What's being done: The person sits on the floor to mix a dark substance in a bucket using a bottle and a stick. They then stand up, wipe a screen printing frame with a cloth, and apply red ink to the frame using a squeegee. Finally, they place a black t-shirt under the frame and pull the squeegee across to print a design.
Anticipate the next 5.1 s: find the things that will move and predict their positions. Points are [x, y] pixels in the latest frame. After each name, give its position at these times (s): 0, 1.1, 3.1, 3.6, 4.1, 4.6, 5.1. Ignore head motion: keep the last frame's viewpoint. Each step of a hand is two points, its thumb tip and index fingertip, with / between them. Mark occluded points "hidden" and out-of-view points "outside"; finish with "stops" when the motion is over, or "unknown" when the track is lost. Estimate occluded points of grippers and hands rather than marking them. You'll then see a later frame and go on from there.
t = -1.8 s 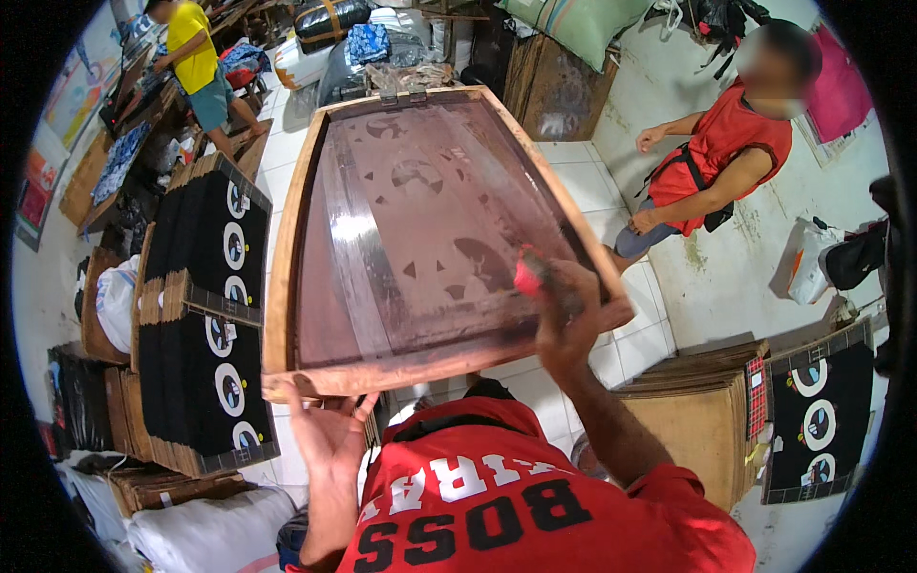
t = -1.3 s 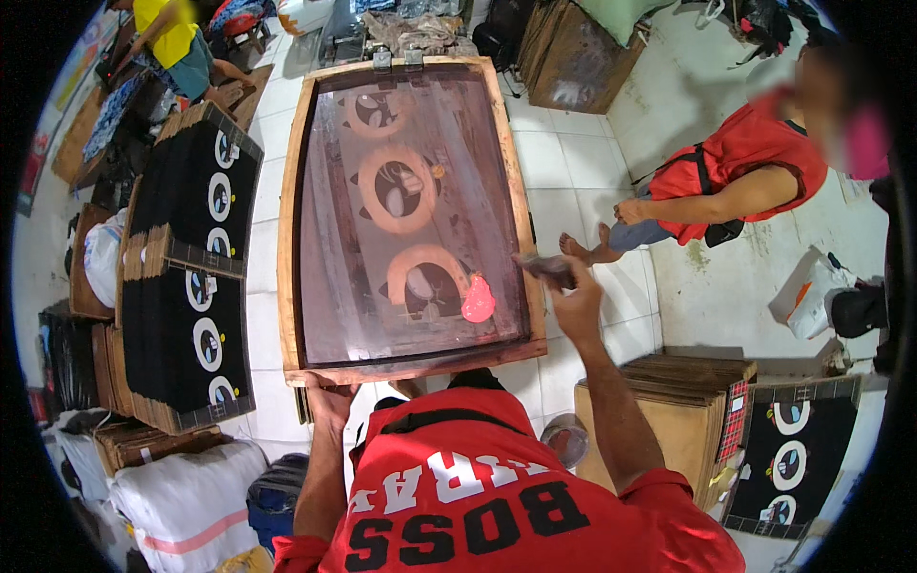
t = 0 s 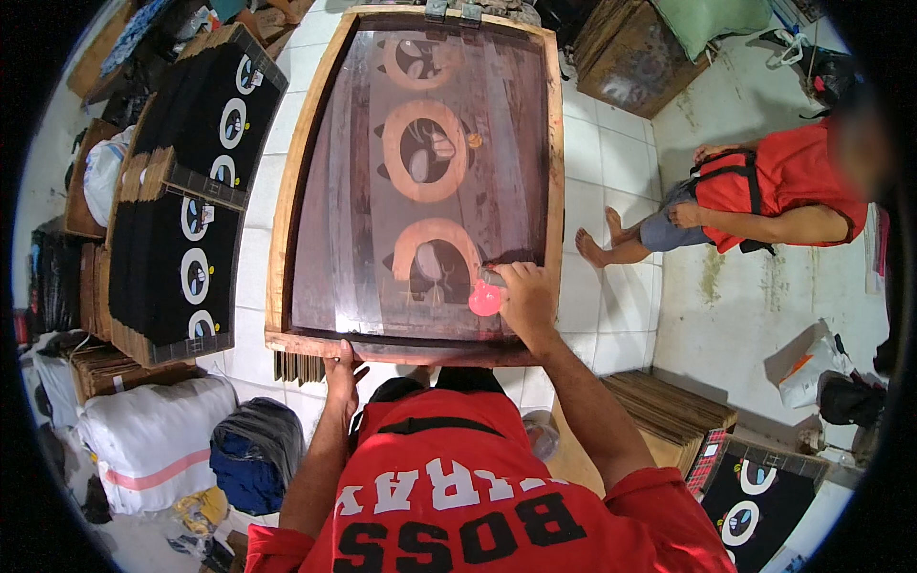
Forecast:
wooden screen printing frame: [424, 179] [421, 186] [652, 120] [446, 199] [426, 178] stops
small squeegee: [493, 275] [488, 250] hidden [536, 343] [507, 286] [495, 287] [487, 251]
left hand: [343, 340]/[347, 348] [343, 345]/[341, 347] [212, 279]/[244, 232] [227, 347]/[268, 334] [296, 330]/[312, 343] [315, 336]/[322, 344] [316, 344]/[324, 351]
right hand: [507, 289]/[498, 271] [499, 262]/[488, 248] unknown

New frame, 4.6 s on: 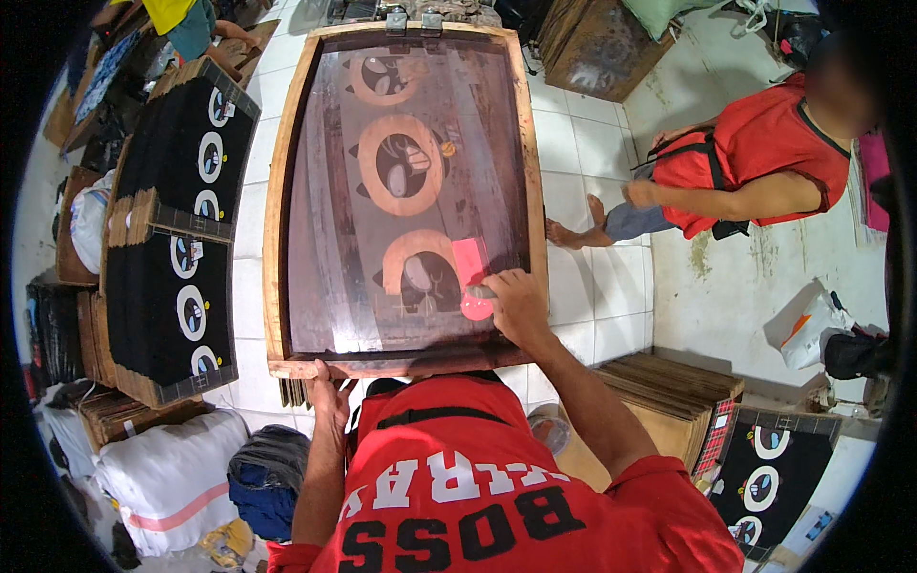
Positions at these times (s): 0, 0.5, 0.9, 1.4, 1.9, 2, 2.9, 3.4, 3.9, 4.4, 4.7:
small squeegee: [484, 291] [473, 257] [443, 137] [442, 134] [460, 204] [471, 250] [432, 114] [479, 274] [485, 301] [486, 314] [479, 268]
left hand: [317, 358]/[324, 366] [319, 366]/[327, 372] [321, 373]/[325, 376] [323, 377]/[325, 380] [320, 373]/[323, 379] [319, 372]/[323, 376] [320, 376]/[327, 383] [318, 364]/[332, 375] [320, 349]/[331, 357] [318, 346]/[329, 352] [321, 353]/[328, 361]
right hand: [495, 300]/[485, 288] [484, 263]/[474, 250] [448, 143]/[445, 130] [454, 141]/[444, 128] [471, 208]/[464, 201] [485, 257]/[474, 246] [441, 123]/[437, 112] [492, 280]/[478, 265] [497, 309]/[484, 296] [493, 321]/[487, 308] [489, 275]/[483, 261]

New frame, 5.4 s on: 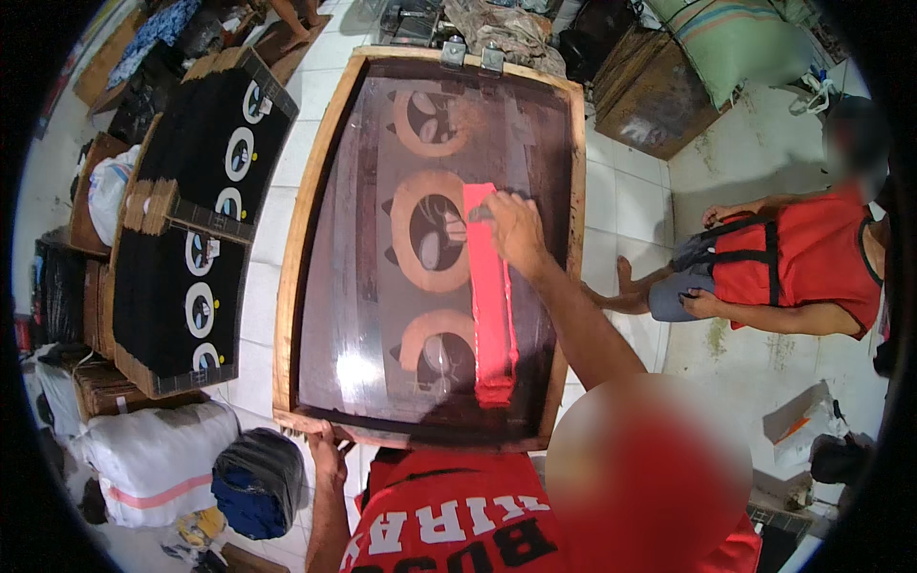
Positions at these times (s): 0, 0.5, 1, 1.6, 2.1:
small squeegee: [481, 213] [500, 402] [504, 413] [488, 189] [489, 183]
left hand: [325, 419]/[328, 422] [323, 402]/[332, 408] [313, 403]/[329, 417] [314, 425]/[329, 425] [311, 430]/[329, 432]
right hand: [495, 223]/[488, 208] [510, 406]/[501, 396] [518, 419]/[509, 404] [493, 200]/[493, 183] [501, 196]/[492, 179]

